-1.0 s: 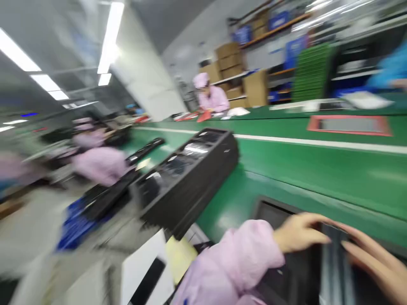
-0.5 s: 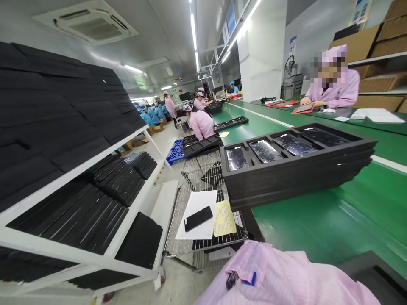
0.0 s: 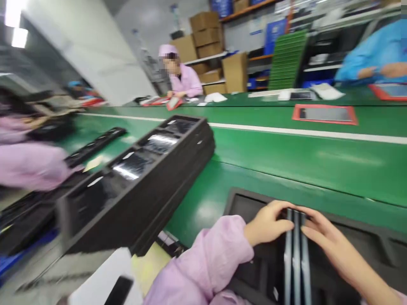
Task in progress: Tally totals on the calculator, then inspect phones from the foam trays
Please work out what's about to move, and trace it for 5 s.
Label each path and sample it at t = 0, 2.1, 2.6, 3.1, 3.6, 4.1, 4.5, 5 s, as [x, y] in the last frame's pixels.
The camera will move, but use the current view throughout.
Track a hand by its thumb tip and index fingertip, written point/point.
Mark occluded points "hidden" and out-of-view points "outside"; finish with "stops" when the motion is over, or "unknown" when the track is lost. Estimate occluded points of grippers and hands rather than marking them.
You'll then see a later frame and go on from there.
black phone with protective film: [305, 258] [303, 236] [310, 248] [319, 263] [333, 275] [316, 249] [310, 254] [349, 269]
black phone with protective film: [296, 258] [297, 245] hidden hidden hidden hidden hidden [316, 257]
black phone with protective film: [288, 258] [290, 244] hidden hidden hidden hidden hidden hidden
left hand: [295, 229]/[301, 210] [305, 259]/[293, 205] unknown

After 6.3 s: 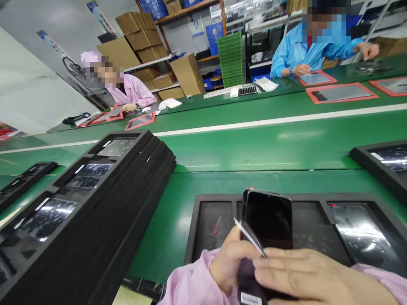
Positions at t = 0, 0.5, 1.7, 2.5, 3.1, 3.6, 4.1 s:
black phone with protective film: [267, 241] [267, 241] [312, 268] stops
black phone with protective film: hidden [241, 239] [272, 250] [267, 255] [267, 265] [270, 261] [250, 228]
left hand: [261, 254]/[262, 233] [257, 226]/[257, 219] [279, 264]/[281, 246] [262, 227]/[266, 234] [264, 252]/[273, 246] [268, 239]/[273, 242] [247, 214]/[247, 217]
right hand: outside [279, 206]/[279, 210] [294, 251]/[285, 263] [292, 236]/[269, 247] [294, 239]/[273, 241] [276, 242]/[277, 241] [272, 280]/[261, 265]

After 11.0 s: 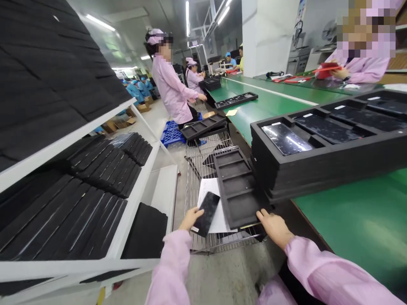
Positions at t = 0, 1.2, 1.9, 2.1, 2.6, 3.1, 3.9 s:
black phone with white label: hidden [223, 250] [224, 248] [224, 252] [225, 251] [222, 241] [244, 216]
right hand: [259, 222]/[257, 216] [254, 214]/[257, 210] [250, 212]/[253, 209] [252, 213]/[255, 210] [251, 213]/[252, 213] [252, 213]/[252, 212] [269, 214]/[268, 219]

